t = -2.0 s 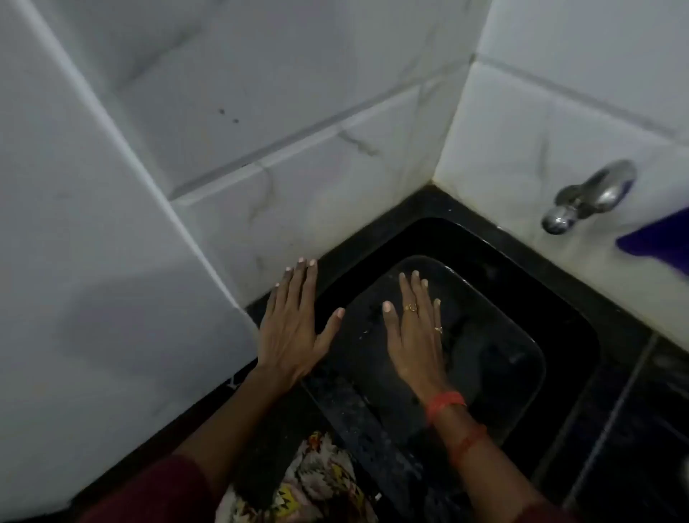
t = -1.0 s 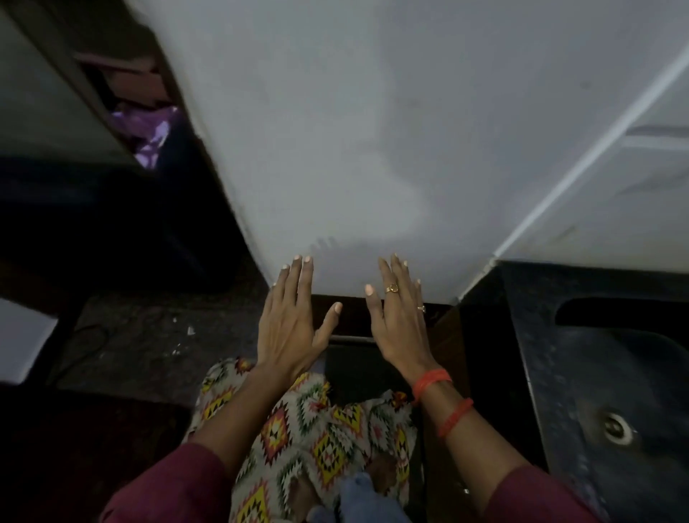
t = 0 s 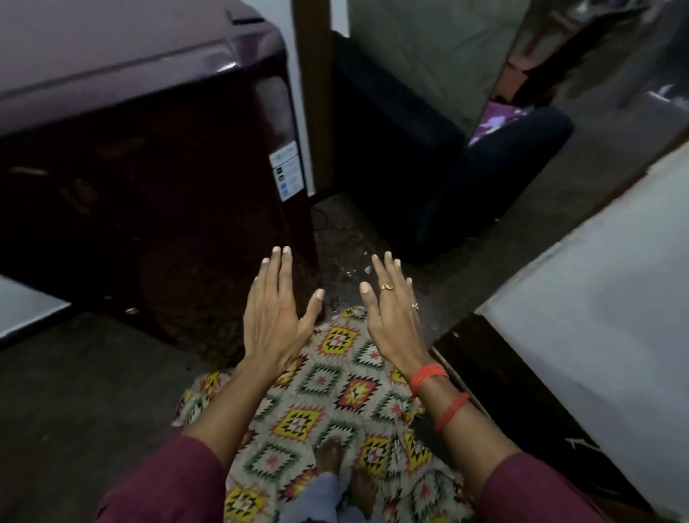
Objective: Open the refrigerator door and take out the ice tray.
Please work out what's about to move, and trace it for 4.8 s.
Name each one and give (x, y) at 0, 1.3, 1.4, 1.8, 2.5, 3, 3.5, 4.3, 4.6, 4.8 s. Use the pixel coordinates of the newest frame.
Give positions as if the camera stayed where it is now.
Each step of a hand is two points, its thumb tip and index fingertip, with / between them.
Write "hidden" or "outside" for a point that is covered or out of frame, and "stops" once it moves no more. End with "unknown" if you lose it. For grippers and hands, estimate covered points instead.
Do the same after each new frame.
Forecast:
maroon refrigerator door: (172, 210) (172, 210) (172, 210) (180, 193) (212, 216) (290, 259) (365, 256) (395, 228) (399, 221) (402, 219)
left hand: (319, 290)/(284, 252) outside outside outside outside outside/(114, 304) (366, 294)/(377, 237) (500, 193)/(520, 140) (514, 178)/(536, 117) (524, 172)/(543, 109)
right hand: (364, 283)/(376, 255) (13, 264)/(35, 257) outside/(22, 254) outside/(19, 258) (84, 343)/(83, 381) (301, 379)/(277, 371) (471, 367)/(473, 339) (557, 293)/(561, 273) (553, 278)/(563, 259) (545, 271)/(556, 253)

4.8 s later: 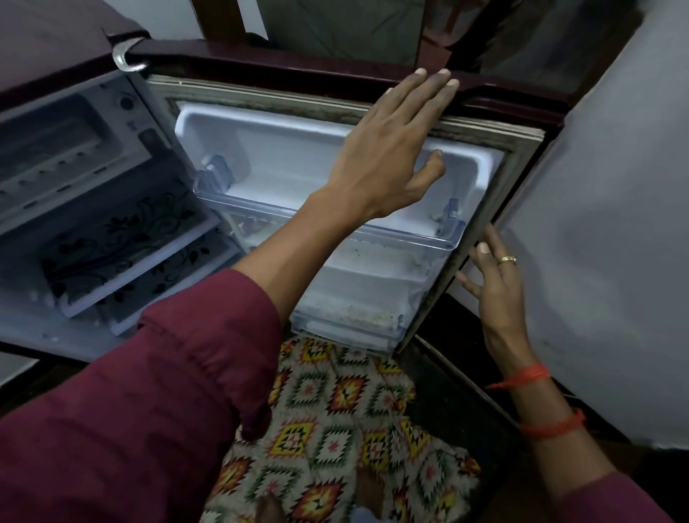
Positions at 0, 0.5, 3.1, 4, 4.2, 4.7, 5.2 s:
maroon refrigerator door: (353, 213) (349, 231) stops
white plastic ice tray: (38, 157) (38, 157) (40, 171) (94, 227) (130, 250) (240, 290) (373, 315)
left hand: (436, 152)/(442, 85) (381, 180)/(373, 113) outside (12, 266)/outside (53, 283)/(29, 270) (163, 300)/(147, 280) (301, 304)/(291, 277)
right hand: (482, 246)/(491, 225) (438, 264)/(442, 246) (86, 143)/(96, 138) (144, 210)/(153, 197) (180, 238)/(189, 224) (293, 309)/(307, 296) (435, 368)/(455, 356)

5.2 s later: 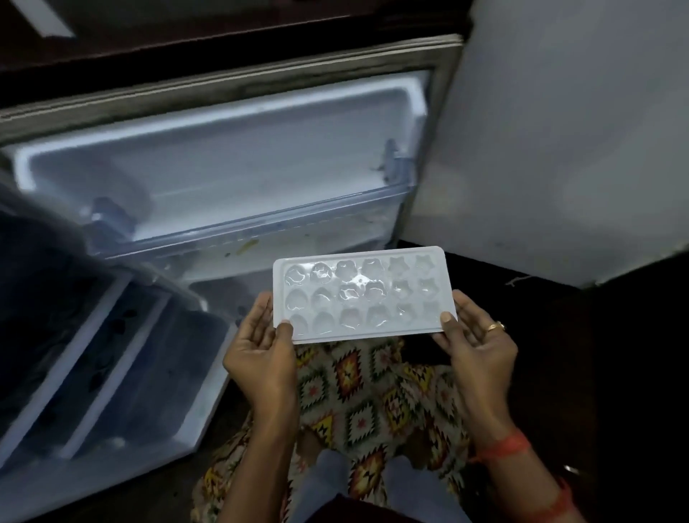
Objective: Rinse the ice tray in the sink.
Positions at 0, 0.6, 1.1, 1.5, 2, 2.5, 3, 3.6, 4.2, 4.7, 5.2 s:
white plastic ice tray: (363, 294) (658, 301) outside outside outside outside outside outside outside outside outside
left hand: (290, 320)/(263, 298) (565, 292)/(548, 260) outside outside outside outside outside outside outside outside outside
right hand: (445, 315)/(455, 295) outside outside outside outside outside outside outside outside outside outside

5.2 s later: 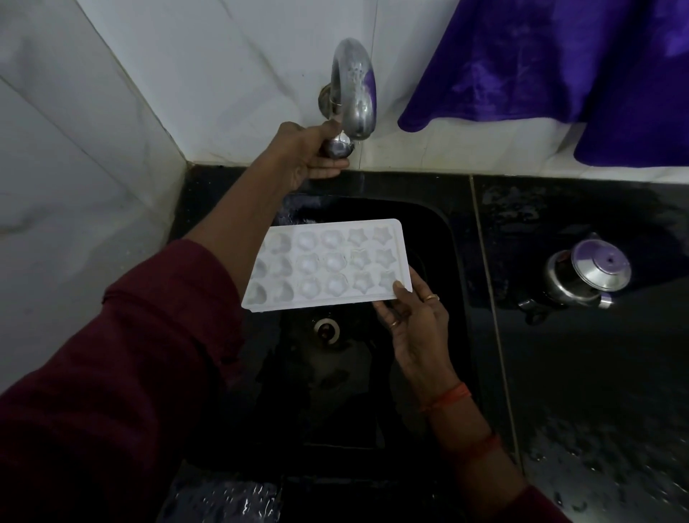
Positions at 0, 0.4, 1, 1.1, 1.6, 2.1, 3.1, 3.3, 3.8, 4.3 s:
white plastic ice tray: (325, 265) (320, 261) (302, 266) (307, 263) (351, 264) (378, 262) (388, 277) (378, 289) (352, 320) (334, 340)
left hand: (342, 127)/(335, 145) (342, 129)/(336, 149) (337, 122)/(326, 146) (339, 118)/(325, 143) (342, 133)/(336, 147) (345, 135)/(339, 147) (294, 198)/(309, 219) (282, 265)/(306, 285) (262, 306)/(299, 309) (244, 326)/(274, 329)
right hand: (392, 285)/(397, 270) (384, 280)/(391, 266) (365, 278)/(371, 262) (372, 278)/(377, 262) (411, 282)/(417, 268) (437, 282)/(442, 268) (450, 302)/(455, 287) (442, 311)/(446, 295) (419, 339)/(424, 321) (397, 362)/(407, 338)

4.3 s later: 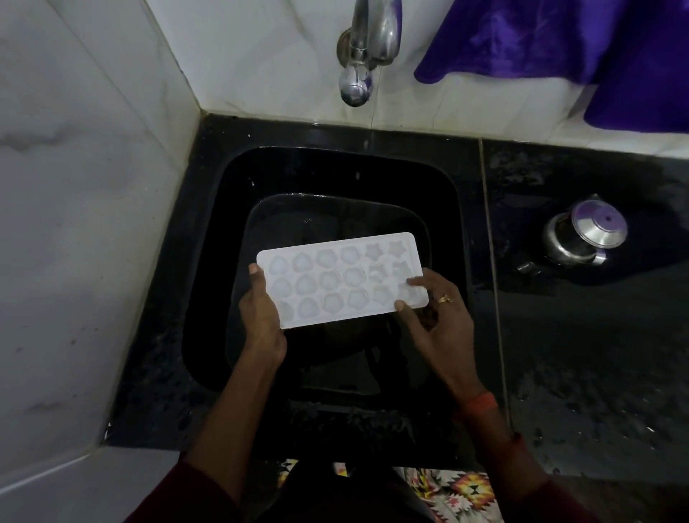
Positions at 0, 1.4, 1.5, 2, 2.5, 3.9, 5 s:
white plastic ice tray: (341, 280) (330, 287) stops
left hand: (257, 264)/(284, 271) (241, 268)/(264, 274) (242, 269)/(263, 273) (242, 270)/(266, 275) (242, 267)/(268, 275) stops
right hand: (400, 302)/(411, 280) (388, 326)/(394, 300) (387, 328)/(393, 302) (388, 329)/(393, 299) (387, 330)/(394, 301) (385, 334)/(394, 311) (376, 335)/(389, 282)

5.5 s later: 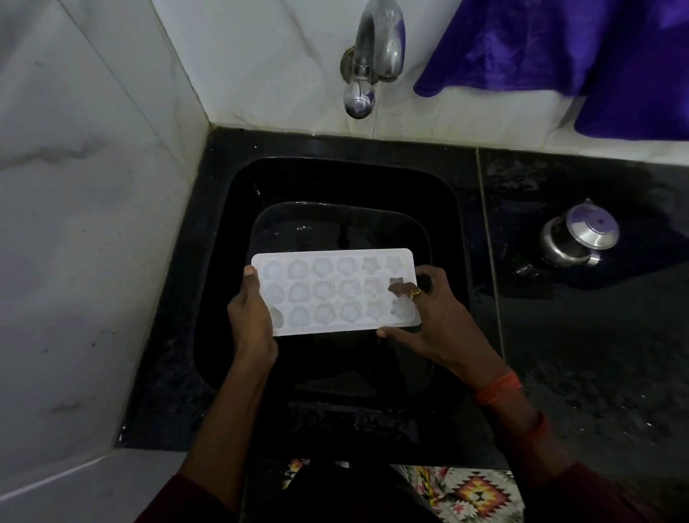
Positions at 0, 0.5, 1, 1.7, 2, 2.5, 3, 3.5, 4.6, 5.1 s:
white plastic ice tray: (336, 291) (337, 293) (337, 296) (339, 298) (339, 298) (342, 298) (341, 297) (339, 297) (342, 304) (343, 305)
left hand: (250, 267)/(273, 276) (252, 269)/(273, 277) (251, 270)/(272, 281) (253, 271)/(273, 281) (254, 274)/(276, 283) (257, 273)/(280, 283) (256, 273)/(277, 283) (255, 273)/(275, 283) (257, 277)/(281, 289) (257, 278)/(281, 288)
right hand: (379, 333)/(394, 284) (380, 335)/(394, 284) (377, 339)/(393, 284) (377, 344)/(395, 287) (380, 346)/(397, 293) (381, 342)/(396, 290) (380, 340)/(394, 289) (372, 346)/(395, 270) (375, 357)/(397, 276) (375, 361)/(396, 276)

